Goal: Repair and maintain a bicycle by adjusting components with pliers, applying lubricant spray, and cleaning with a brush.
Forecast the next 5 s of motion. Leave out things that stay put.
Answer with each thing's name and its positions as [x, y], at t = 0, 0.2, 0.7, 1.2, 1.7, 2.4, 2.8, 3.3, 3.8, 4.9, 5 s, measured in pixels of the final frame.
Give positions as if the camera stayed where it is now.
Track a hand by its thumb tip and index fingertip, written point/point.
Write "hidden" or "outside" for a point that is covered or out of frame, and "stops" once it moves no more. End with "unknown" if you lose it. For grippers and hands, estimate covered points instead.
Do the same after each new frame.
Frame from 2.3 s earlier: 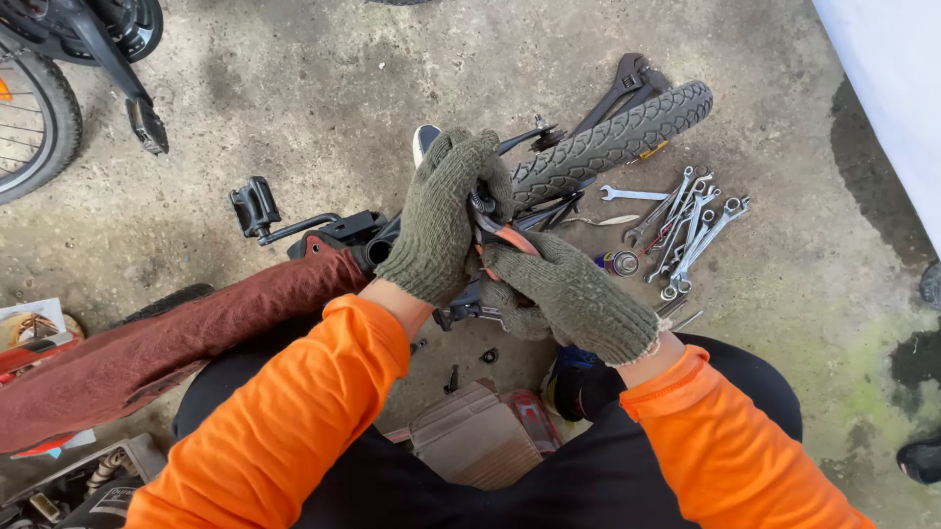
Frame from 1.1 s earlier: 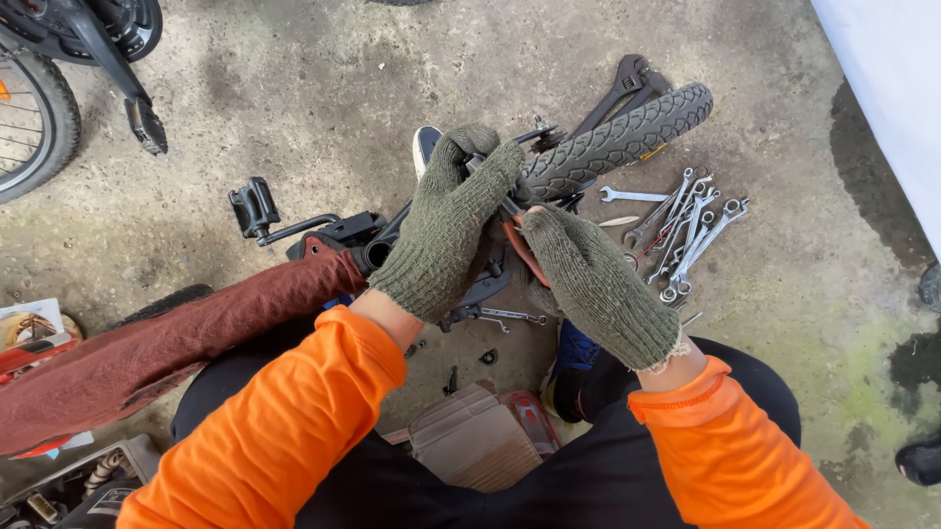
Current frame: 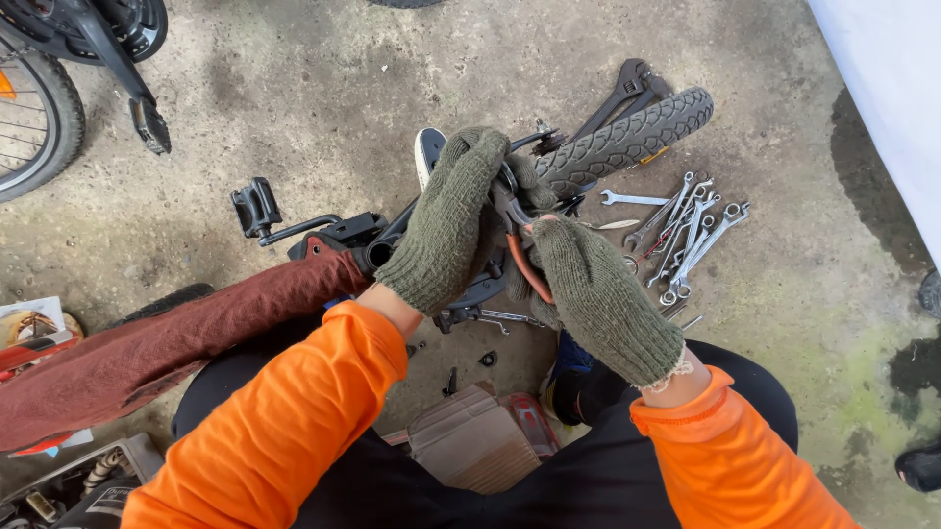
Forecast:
orange-handled pliers: [518, 228] [520, 228] [515, 229] [511, 229] [509, 225] [522, 215] [516, 223] [517, 226] [572, 222] [550, 238] [551, 237]
metal saddle clamp: [504, 175] [510, 178] [497, 184] [502, 181] [491, 173] [514, 168] [520, 165] [528, 160] [537, 155] [521, 190] [526, 191]
left hand: [476, 147]/[506, 146] [502, 152]/[511, 148] [465, 141]/[514, 145] [495, 153]/[511, 136] [481, 143]/[496, 131] [525, 157]/[536, 140] [504, 156]/[512, 158] [510, 153]/[503, 164] [532, 179]/[542, 107] [500, 133]/[547, 96] [518, 153]/[562, 123]
right hand: [543, 264]/[534, 222] [551, 226]/[515, 243] [559, 207]/[506, 254] [547, 217]/[500, 237] [549, 214]/[501, 240] [560, 218]/[523, 215] [543, 219]/[521, 255] [535, 246]/[517, 237] [591, 218]/[563, 223] [579, 240]/[527, 261] [584, 240]/[527, 263]

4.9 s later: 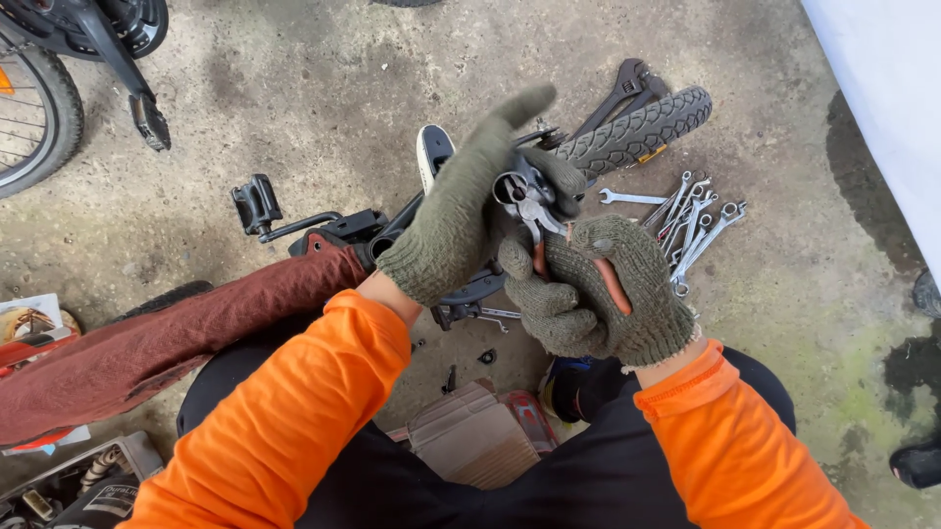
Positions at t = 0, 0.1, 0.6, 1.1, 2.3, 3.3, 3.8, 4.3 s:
orange-handled pliers: [548, 232] [550, 231] [544, 239] [545, 242] [533, 245] [550, 208] [552, 223] [558, 227]
metal saddle clamp: [519, 185] [525, 186] [525, 166] [525, 180] [523, 182] [545, 148] [554, 158] [566, 161]
left hand: [499, 126]/[546, 91] [517, 147]/[561, 118] [538, 178]/[563, 144] [547, 189]/[573, 171] [558, 179]/[557, 150] [536, 250]/[525, 133] [523, 264]/[536, 138] [531, 269]/[546, 140]
right hand: [578, 234]/[525, 255] [583, 234]/[525, 257] [568, 249]/[499, 267] [553, 268]/[521, 268] [554, 284]/[526, 264] [550, 221]/[545, 191] [552, 254]/[532, 235] [562, 240]/[540, 249]

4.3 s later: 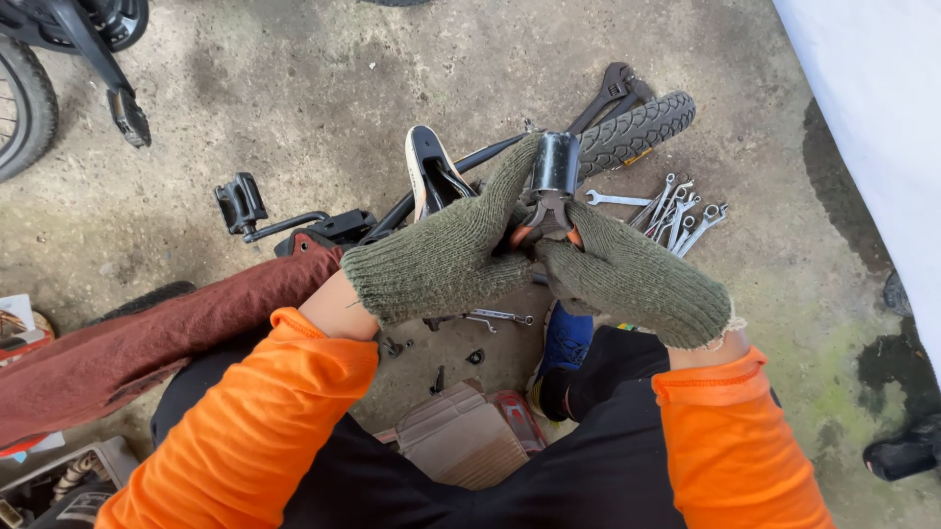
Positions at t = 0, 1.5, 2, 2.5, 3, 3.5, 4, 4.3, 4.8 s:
orange-handled pliers: [547, 228] [539, 207] [533, 207] [538, 217] [543, 202] [521, 177] [536, 175] [525, 186] [513, 179]
metal saddle clamp: [554, 163] [509, 143] [495, 137] [527, 170] [532, 165] [503, 141] [520, 144] [497, 145] [485, 140]
left hand: [522, 270]/[534, 143] [492, 154]/[497, 109] [466, 123]/[487, 123] [531, 177]/[511, 119] [513, 216]/[529, 124] [504, 189]/[497, 131] [522, 233]/[499, 114] [504, 180]/[495, 135] [481, 142]/[481, 108]
right hand: [551, 241]/[530, 250] [515, 231]/[524, 198] [524, 228]/[500, 232] [513, 234]/[539, 187] [530, 239]/[549, 154] [526, 247]/[542, 157] [574, 183]/[567, 151] [554, 202]/[541, 168] [547, 184]/[557, 125]

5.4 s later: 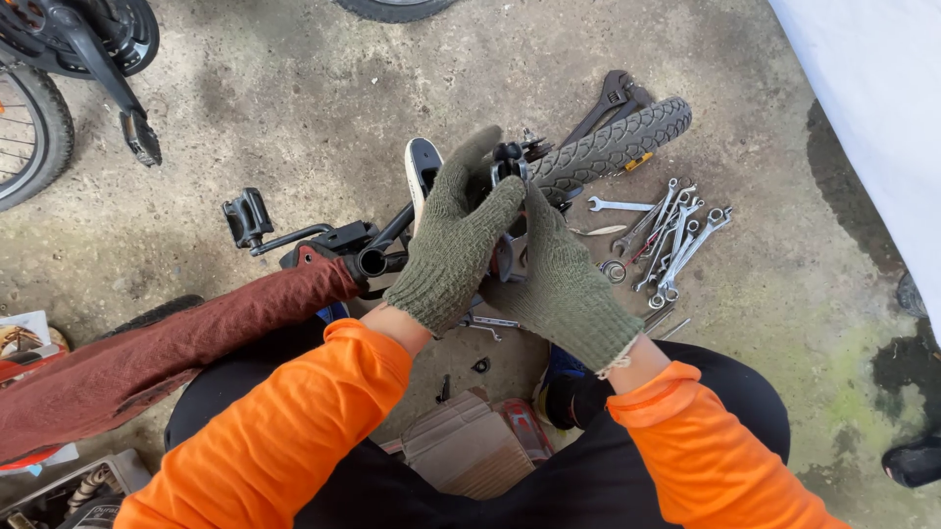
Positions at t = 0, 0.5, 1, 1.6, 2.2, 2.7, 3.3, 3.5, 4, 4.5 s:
orange-handled pliers: [509, 220] [526, 199] [531, 192] [528, 218] [539, 259] [519, 215] [515, 224] [525, 226] [552, 206] [541, 221]
metal saddle clamp: [507, 162] [511, 157] [516, 169] [518, 195] [535, 240] [526, 173] [518, 168] [523, 170] [498, 143] [515, 159]
left hand: [514, 174]/[493, 128] [533, 180]/[515, 140] [538, 190]/[523, 161] [527, 239]/[540, 203] [537, 293]/[568, 252] [515, 205]/[535, 175] [522, 195]/[525, 177] [514, 191]/[523, 167] [475, 153]/[497, 144] [510, 177]/[506, 114]
right hand: [487, 274]/[503, 169] [505, 251]/[523, 178] [502, 258]/[528, 185] [519, 265]/[526, 207] [539, 303]/[524, 265] [488, 310]/[522, 179] [484, 268]/[526, 183] [482, 267]/[525, 191] [518, 254]/[553, 183] [530, 249]/[534, 205]

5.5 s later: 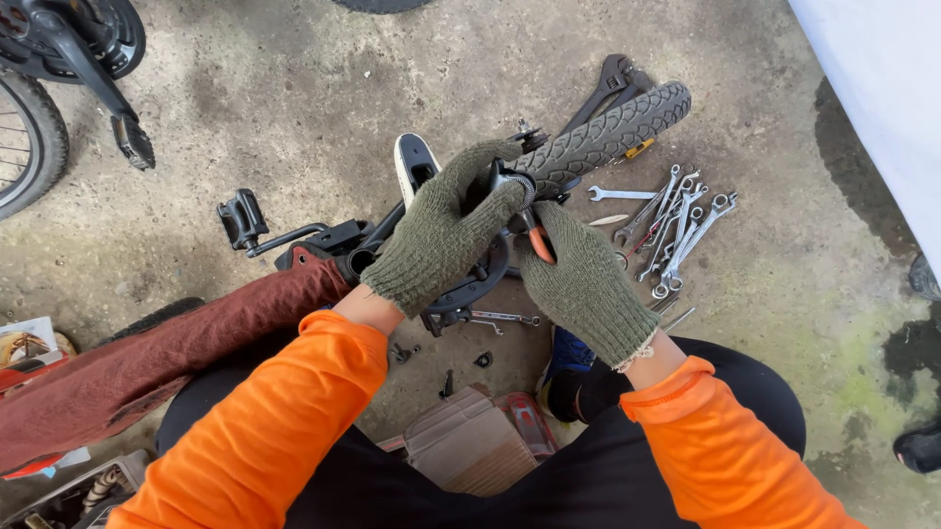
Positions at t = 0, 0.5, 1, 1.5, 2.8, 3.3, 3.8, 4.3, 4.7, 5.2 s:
orange-handled pliers: [534, 229] [530, 228] [534, 244] [541, 221] [536, 207] [530, 210] [524, 208] [522, 210] [524, 220] [529, 214]
metal saddle clamp: [509, 182] [505, 184] [501, 199] [495, 178] [493, 168] [493, 165] [497, 163] [494, 165] [500, 174] [489, 175]
left hand: [514, 195]/[518, 153] [517, 183]/[511, 157] [527, 208]/[523, 183] [518, 170]/[501, 167] [518, 152]/[500, 153] [526, 159]/[511, 150] [512, 149]/[503, 155] [519, 157]/[509, 157] [522, 176]/[520, 159] [529, 161]/[532, 123]
right hand: [535, 255]/[530, 221] [487, 225]/[507, 219] [535, 275]/[534, 257] [517, 232]/[523, 218] [520, 203]/[521, 198] [515, 233]/[511, 192] [509, 240]/[502, 195] [504, 245]/[499, 232] [538, 277]/[531, 272] [526, 253]/[530, 248]

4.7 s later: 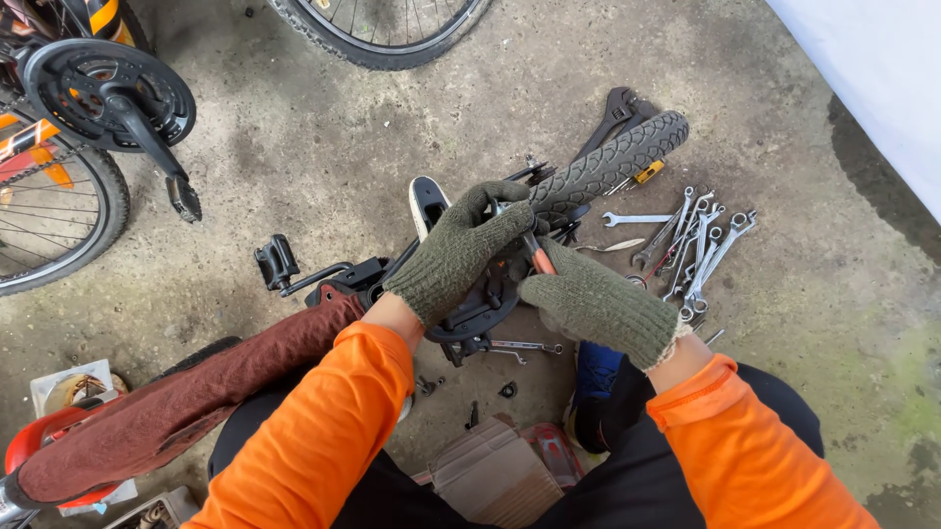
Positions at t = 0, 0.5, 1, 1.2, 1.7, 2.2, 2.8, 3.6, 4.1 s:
orange-handled pliers: [537, 253] [536, 249] [527, 264] [522, 266] [514, 279] [518, 276] [524, 240] [520, 229] [530, 225]
metal saddle clamp: [509, 212] [495, 216] [497, 234] [493, 234] [492, 240] [495, 239] [505, 201] [498, 190] [510, 192]
left hand: [528, 213]/[527, 197] [530, 202]/[533, 166] [511, 183]/[517, 200] [504, 179]/[516, 197] [493, 183]/[503, 197] [471, 176]/[511, 194] [483, 162]/[510, 162] [534, 230]/[494, 146] [531, 227]/[498, 152]
right hand: [553, 307]/[545, 302] [535, 286]/[539, 281] [528, 299]/[545, 300] [522, 308]/[527, 300] [520, 328]/[515, 324] [512, 317]/[517, 322] [511, 265]/[520, 245] [511, 270]/[521, 228] [508, 266]/[528, 231]

